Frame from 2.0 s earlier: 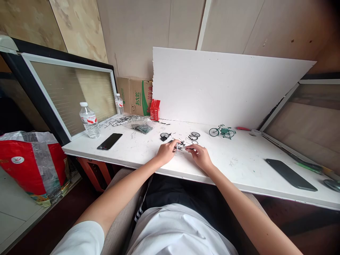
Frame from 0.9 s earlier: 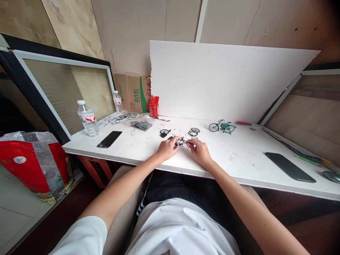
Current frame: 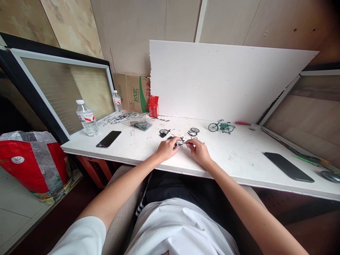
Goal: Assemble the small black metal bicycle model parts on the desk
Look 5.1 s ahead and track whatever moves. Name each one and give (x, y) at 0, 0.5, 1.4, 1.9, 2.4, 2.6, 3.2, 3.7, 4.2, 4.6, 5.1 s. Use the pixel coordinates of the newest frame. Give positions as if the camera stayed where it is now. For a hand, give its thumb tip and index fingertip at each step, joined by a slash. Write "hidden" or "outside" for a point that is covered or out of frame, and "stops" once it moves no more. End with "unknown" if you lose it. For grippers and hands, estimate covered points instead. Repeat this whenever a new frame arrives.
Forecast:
right hand: (191, 144)/(185, 144) (190, 145)/(185, 144) (186, 145)/(185, 147) (186, 145)/(186, 148) (185, 145)/(188, 151) (185, 145)/(188, 151) (186, 145)/(187, 145) (186, 145)/(187, 146) (185, 145)/(186, 146) stops

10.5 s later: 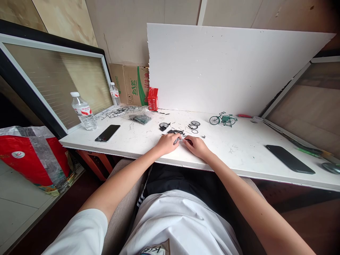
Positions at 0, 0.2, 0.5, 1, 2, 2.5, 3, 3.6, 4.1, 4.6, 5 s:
black model bicycle frame: (176, 141) (176, 141) (176, 141) (176, 141) (176, 141) (177, 139) (178, 135) (179, 133) stops
small thin screwdriver: (186, 140) (186, 140) (186, 140) (186, 139) (185, 139) (186, 139) (187, 137) (195, 135) (196, 134) (204, 125) (203, 117)
left hand: (178, 141)/(181, 139) (178, 141)/(181, 139) (178, 141)/(181, 139) (178, 141)/(181, 139) (178, 141)/(182, 139) (178, 141)/(181, 136) (175, 137)/(179, 133) (176, 135)/(177, 129) (178, 134)/(178, 130) (177, 137)/(180, 131) (178, 138)/(181, 132)
right hand: (184, 141)/(183, 142) (184, 141)/(184, 143) (184, 141)/(184, 142) (184, 141)/(184, 143) (184, 141)/(183, 142) (185, 140)/(185, 140) (188, 136)/(188, 142) (194, 134)/(197, 135) (193, 134)/(196, 137) (197, 129)/(201, 130) (199, 120)/(201, 121)

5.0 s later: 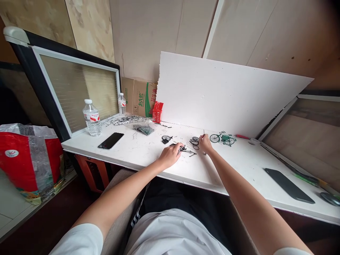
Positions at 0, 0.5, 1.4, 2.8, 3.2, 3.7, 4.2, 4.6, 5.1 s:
black model bicycle frame: (183, 149) (184, 150) (184, 150) (176, 143) (178, 144) (176, 144) (175, 147) stops
small thin screwdriver: (204, 134) (200, 135) hidden (208, 145) (208, 145) (201, 148) (197, 150) stops
black spoked model wheel: (196, 140) (196, 139) (199, 138) (193, 146) (195, 147) (190, 148) (188, 151) stops
left hand: (180, 152)/(183, 147) (180, 153)/(183, 147) (180, 152)/(183, 147) (181, 146)/(172, 134) (181, 146)/(175, 137) (182, 147)/(174, 136) (183, 151)/(174, 139) (182, 149)/(174, 139) (183, 150)/(177, 142)
right hand: (200, 137)/(202, 138) (196, 140)/(199, 139) (203, 138)/(202, 135) (196, 147)/(203, 150) (197, 147)/(202, 150) (193, 149)/(197, 152) (190, 150)/(195, 154) (192, 149)/(195, 150) (192, 149)/(194, 149)

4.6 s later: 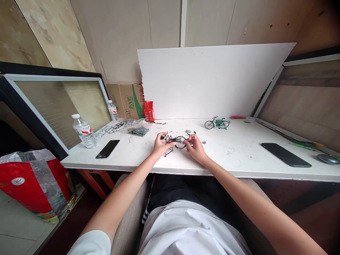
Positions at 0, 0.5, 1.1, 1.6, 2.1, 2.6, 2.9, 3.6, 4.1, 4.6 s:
small thin screwdriver: (191, 140) (191, 138) (193, 138) (199, 158) hidden hidden hidden hidden hidden hidden
right hand: (185, 140)/(189, 141) (185, 140)/(188, 140) (193, 139)/(193, 136) (190, 145)/(187, 140) (186, 146)/(186, 143) (193, 143)/(190, 142) (198, 145)/(191, 138) (195, 144)/(192, 142) (196, 143)/(193, 142) (198, 143)/(192, 138)

